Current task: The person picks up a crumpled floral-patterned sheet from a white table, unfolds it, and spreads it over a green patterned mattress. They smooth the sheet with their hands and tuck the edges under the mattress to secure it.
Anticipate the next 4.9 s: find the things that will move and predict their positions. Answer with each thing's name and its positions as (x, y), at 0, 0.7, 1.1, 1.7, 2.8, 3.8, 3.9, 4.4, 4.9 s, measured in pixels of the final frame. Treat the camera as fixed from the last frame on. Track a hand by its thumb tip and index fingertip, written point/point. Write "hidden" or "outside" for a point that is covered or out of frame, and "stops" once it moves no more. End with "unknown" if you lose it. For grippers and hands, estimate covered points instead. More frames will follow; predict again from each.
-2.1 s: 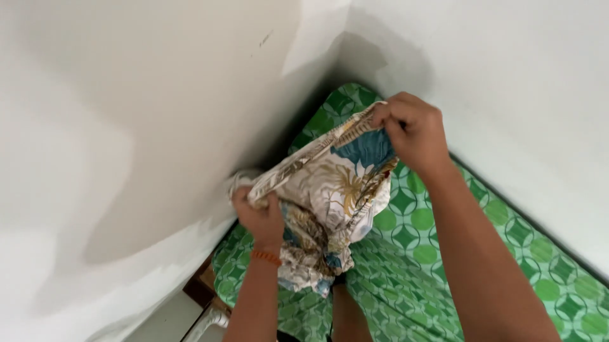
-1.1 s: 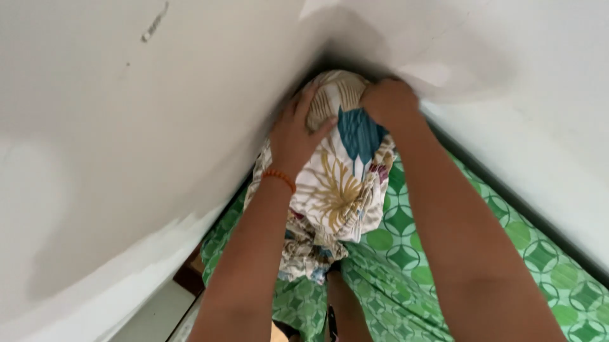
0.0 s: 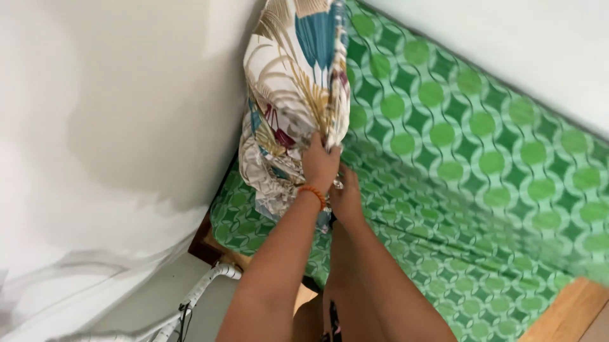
floral fitted sheet: (293, 100) (308, 151) (294, 167) (289, 171) (322, 180) (347, 176) (338, 177) (351, 175) (370, 207)
left hand: (337, 145)/(321, 135) (371, 247)/(376, 234) (388, 256)/(383, 238) (391, 264)/(382, 222) (397, 231)/(400, 206) (380, 284)/(384, 252) (382, 287)/(383, 251) (404, 299)/(391, 281) (433, 322)/(405, 298)
right hand: (333, 182)/(337, 163) (396, 208)/(396, 205) (392, 236)/(386, 225) (397, 241)/(388, 233) (468, 286)/(454, 266) (516, 301)/(515, 279) (509, 291)/(510, 272) (531, 257)/(507, 246) (554, 251)/(535, 237)

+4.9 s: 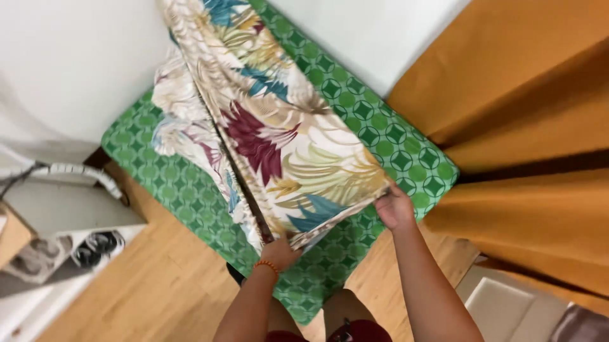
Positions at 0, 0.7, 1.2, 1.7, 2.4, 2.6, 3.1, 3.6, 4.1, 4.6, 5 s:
floral fitted sheet: (257, 133) (253, 137) (277, 136) (297, 138) (359, 149) (370, 155) (363, 161) (353, 161) (379, 164) (377, 157) (353, 159)
left hand: (300, 250)/(284, 235) (301, 266)/(287, 246) (285, 275)/(282, 251) (363, 192)/(378, 175) (440, 219)/(441, 216) (437, 209)/(440, 202) (442, 186)/(448, 177) (448, 184)/(433, 176) (433, 238)/(435, 226) (431, 228)/(434, 211) (391, 269)/(394, 258)
right hand: (387, 181)/(378, 173) (396, 176)/(390, 174) (409, 194)/(404, 195) (416, 224)/(407, 223) (470, 249)/(464, 251) (463, 231)/(459, 236) (456, 211)/(456, 215) (435, 225)/(436, 225) (462, 219)/(454, 218) (448, 231)/(458, 219) (431, 254)/(432, 248)

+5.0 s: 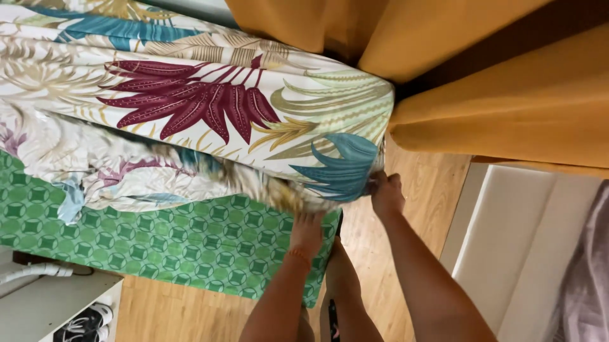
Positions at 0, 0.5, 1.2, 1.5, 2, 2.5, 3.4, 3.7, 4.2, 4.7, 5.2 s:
floral fitted sheet: (171, 109) (187, 104) (170, 88) (165, 95) (167, 91) (144, 94) (173, 29) stops
left hand: (322, 227)/(322, 211) (345, 201)/(341, 182) (271, 160)/(263, 153) (230, 136)/(213, 140) (230, 166)/(215, 158) (163, 155)/(119, 119) (25, 242)/outside outside outside outside outside
right hand: (373, 184)/(373, 175) (362, 188)/(366, 181) (385, 131)/(390, 124) (333, 96)/(339, 77) (266, 72)/(266, 48) (222, 63)/(241, 19) (43, 240)/(6, 208) outside outside outside outside

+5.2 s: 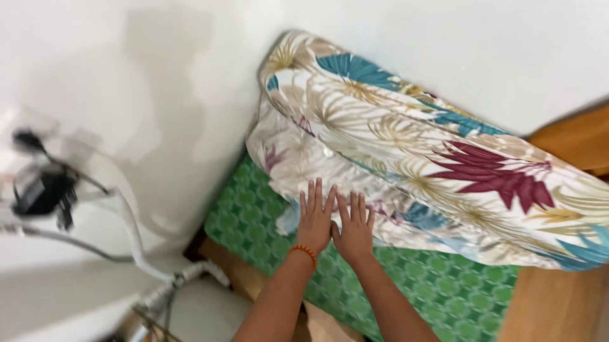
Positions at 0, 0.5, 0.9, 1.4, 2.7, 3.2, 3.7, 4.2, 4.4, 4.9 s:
floral fitted sheet: (409, 157) (409, 157) (409, 157) (419, 163) (448, 171) (434, 198) (429, 199) (430, 214) (425, 220) (426, 219)
green patterned folding mattress: (385, 209) (385, 209) (385, 209) (385, 209) (424, 195) (419, 208) (415, 209) (422, 223) (418, 230) (413, 232)
left hand: (329, 221)/(333, 185) (297, 149)/(303, 119) (306, 140)/(302, 108) (301, 97)/(298, 84) (325, 82)/(306, 73) (312, 96)/(310, 101) (315, 99)/(305, 101) (317, 104)/(309, 109) (317, 107)/(307, 110) (374, 123)/(360, 112)
right hand: (334, 223)/(341, 193) (308, 152)/(317, 125) (314, 135)/(322, 111) (337, 100)/(339, 81) (348, 74)/(357, 67) (335, 107)/(337, 108) (328, 112)/(326, 104) (386, 136)/(391, 137) (373, 139)/(378, 134) (384, 122)/(386, 122)

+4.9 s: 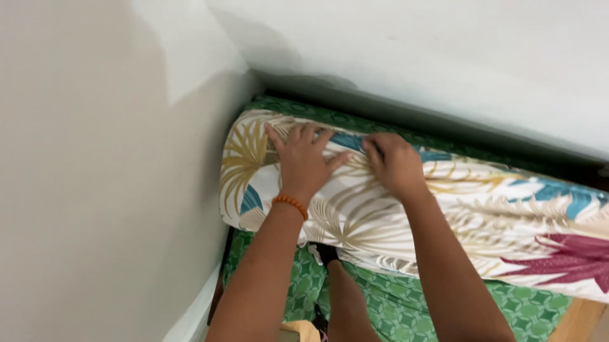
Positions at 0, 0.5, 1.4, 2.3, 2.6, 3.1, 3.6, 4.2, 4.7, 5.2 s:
floral fitted sheet: (423, 204) (444, 254) (431, 244) (405, 218) (401, 215) (405, 207) (366, 217) (358, 214) (359, 213) (389, 230)
green patterned folding mattress: (409, 228) (425, 245) (420, 223) (402, 206) (399, 202) (403, 188) (395, 182) (380, 178) (383, 181) (397, 203)
left hand: (350, 156)/(328, 132) (415, 237)/(394, 198) (381, 202)/(356, 169) (363, 151)/(348, 141) (361, 148)/(353, 139) (293, 148)/(280, 130) (280, 141)/(278, 134) (265, 114)/(260, 126) (253, 125)/(256, 118) (300, 138)/(286, 124)
right hand: (366, 146)/(369, 140) (413, 237)/(421, 213) (400, 222)/(406, 196) (398, 156)/(401, 157) (386, 152)/(389, 149) (397, 141)/(401, 142) (309, 165)/(312, 146) (289, 110)/(293, 108) (307, 129)/(312, 129) (347, 154)/(349, 134)

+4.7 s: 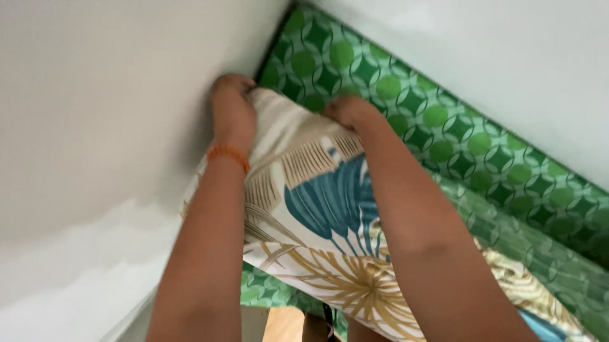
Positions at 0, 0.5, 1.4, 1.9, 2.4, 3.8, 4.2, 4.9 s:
floral fitted sheet: (371, 252) (417, 311) outside (497, 339) (446, 338) outside outside outside
green patterned folding mattress: (409, 204) (442, 263) outside (501, 334) (457, 331) outside outside outside
left hand: (245, 95)/(252, 84) (312, 134)/(295, 105) (438, 291)/(460, 270) (490, 311)/(519, 289) outside outside/(532, 323) outside outside/(551, 327)
right hand: (324, 111)/(330, 111) (381, 180)/(396, 152) outside outside/(513, 320) outside/(419, 295) outside (574, 298)/(578, 294) (572, 304)/(571, 303)

